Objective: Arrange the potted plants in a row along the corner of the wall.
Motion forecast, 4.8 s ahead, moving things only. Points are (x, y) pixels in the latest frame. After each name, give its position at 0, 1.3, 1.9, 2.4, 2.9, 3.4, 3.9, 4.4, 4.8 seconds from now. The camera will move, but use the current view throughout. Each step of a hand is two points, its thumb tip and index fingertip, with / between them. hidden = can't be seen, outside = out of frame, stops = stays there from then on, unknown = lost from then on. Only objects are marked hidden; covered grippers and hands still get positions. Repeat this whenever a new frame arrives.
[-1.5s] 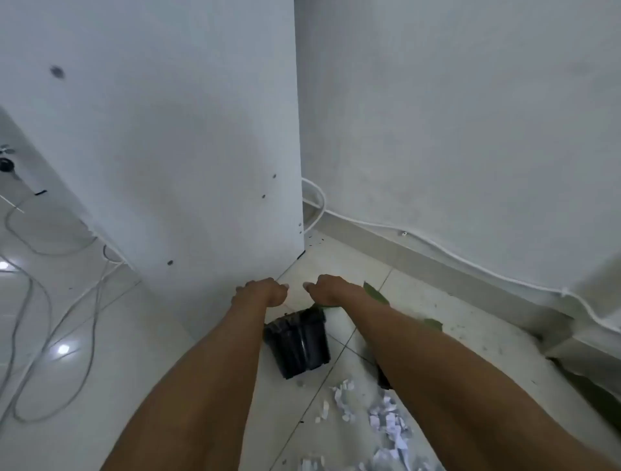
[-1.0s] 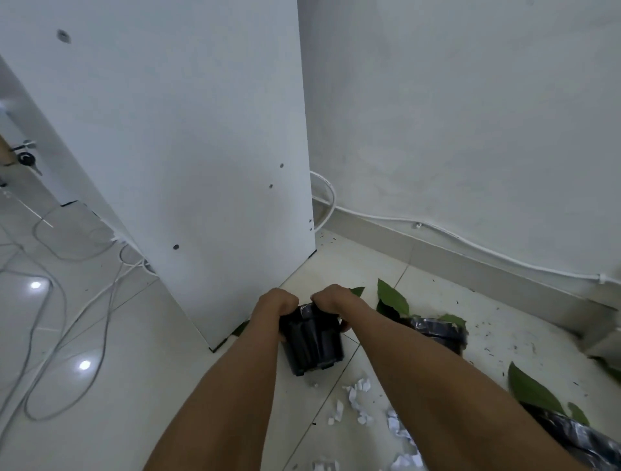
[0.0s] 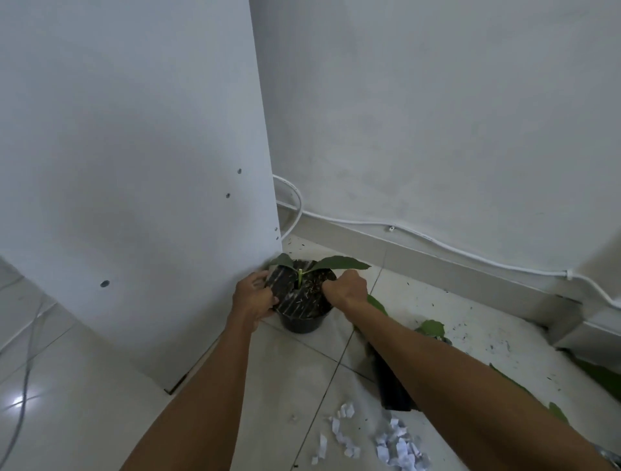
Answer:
black pot with small drooping seedling: (302, 296) (334, 256) stops
black pot with large leafy plant: (400, 379) (400, 379) (400, 379) (427, 380) (425, 364) (424, 311) (419, 291) stops
left hand: (273, 303)/(273, 273) (316, 240)/(306, 229) (374, 312)/(356, 302) (385, 345)/(385, 353) (380, 332)/(385, 331) (383, 304)/(384, 289) (383, 288)/(387, 273) (384, 289)/(383, 274) (436, 311)/(417, 310)
right hand: (327, 285)/(333, 288) (365, 264)/(369, 261) (439, 314)/(445, 317) (444, 349)/(448, 362) (447, 346)/(450, 357) (448, 324)/(452, 328) (452, 305)/(448, 302) (453, 296)/(453, 298) (526, 321)/(526, 328)

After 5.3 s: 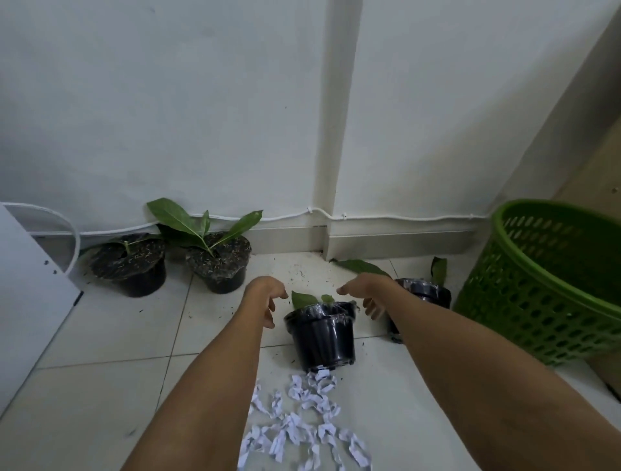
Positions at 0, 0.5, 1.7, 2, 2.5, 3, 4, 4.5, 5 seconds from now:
black pot with short upright-leaved plant: (322, 335) (326, 333) (301, 254) stops
black pot with long broad-leaved plant: (422, 301) (422, 301) (422, 301) (422, 301) (422, 301) (410, 313) (386, 262) stops
left hand: (286, 299)/(271, 313) (285, 316)/(289, 324) (272, 257)/(270, 247) (272, 257)/(271, 248) (309, 246)/(306, 230) (394, 271)/(374, 279) (372, 263)/(369, 246) (368, 266)/(352, 249) (351, 274)/(342, 268)
right hand: (338, 291)/(358, 291) (347, 305)/(349, 320) (316, 248)/(323, 241) (312, 250)/(325, 239) (357, 245)/(365, 229) (444, 280)/(461, 290) (409, 269)/(416, 261) (406, 268)/(415, 262) (387, 266)/(392, 258)

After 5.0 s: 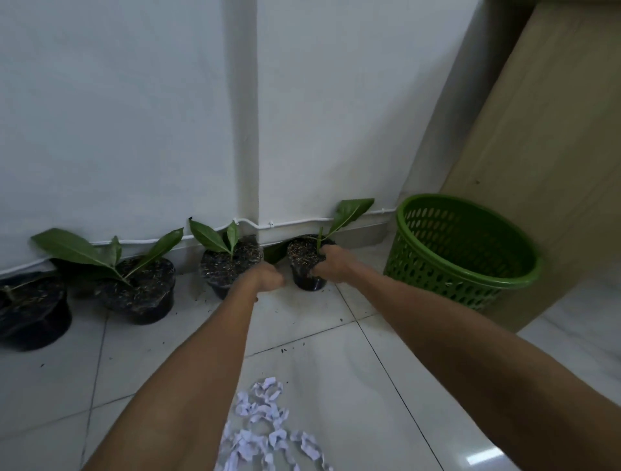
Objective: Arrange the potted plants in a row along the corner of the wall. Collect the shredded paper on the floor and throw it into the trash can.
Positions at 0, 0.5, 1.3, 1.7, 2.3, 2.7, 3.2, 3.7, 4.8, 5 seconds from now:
shredded white paper: (264, 427) (264, 427) (264, 427) (264, 427) (194, 454) (200, 433) (245, 345) (448, 196) (270, 458) (270, 458)
left hand: (283, 281)/(275, 277) (254, 311)/(242, 305) (183, 430)/(136, 412) outside outside/(167, 418) (192, 459)/(189, 459) (249, 372)/(243, 362) (447, 199)/(439, 194) (249, 325)/(242, 307) (176, 425)/(156, 398)
right hand: (314, 269)/(319, 261) (275, 309)/(284, 299) (262, 353)/(266, 331) (232, 437)/(249, 369) outside/(176, 415) (204, 455)/(207, 438) (254, 367)/(252, 351) (449, 208)/(455, 202) (341, 282)/(338, 275) (293, 397)/(293, 367)

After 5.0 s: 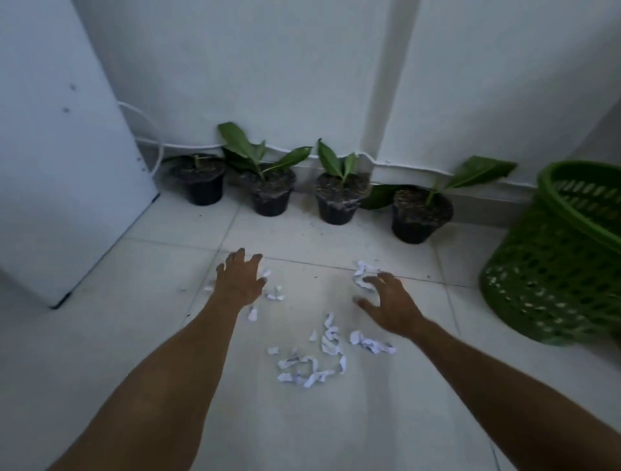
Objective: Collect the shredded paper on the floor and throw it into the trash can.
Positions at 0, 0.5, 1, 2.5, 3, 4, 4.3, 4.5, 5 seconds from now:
shredded white paper: (318, 345) (289, 334) (298, 302) (310, 300) (306, 295) (305, 298) (315, 293) (315, 291) (316, 297)
left hand: (265, 278)/(257, 256) (254, 314)/(242, 291) (258, 308)/(244, 277) (300, 308)/(286, 282) (285, 296)/(283, 296) (286, 306)/(257, 275) (302, 298)/(294, 269) (301, 291)/(297, 283) (282, 301)/(279, 308)
right hand: (357, 300)/(364, 282) (293, 371)/(303, 321) (326, 310)/(332, 288) (315, 303)/(321, 273) (309, 300)/(310, 283) (320, 305)/(331, 274) (318, 297)/(326, 274) (317, 291)/(322, 279) (339, 291)/(342, 299)

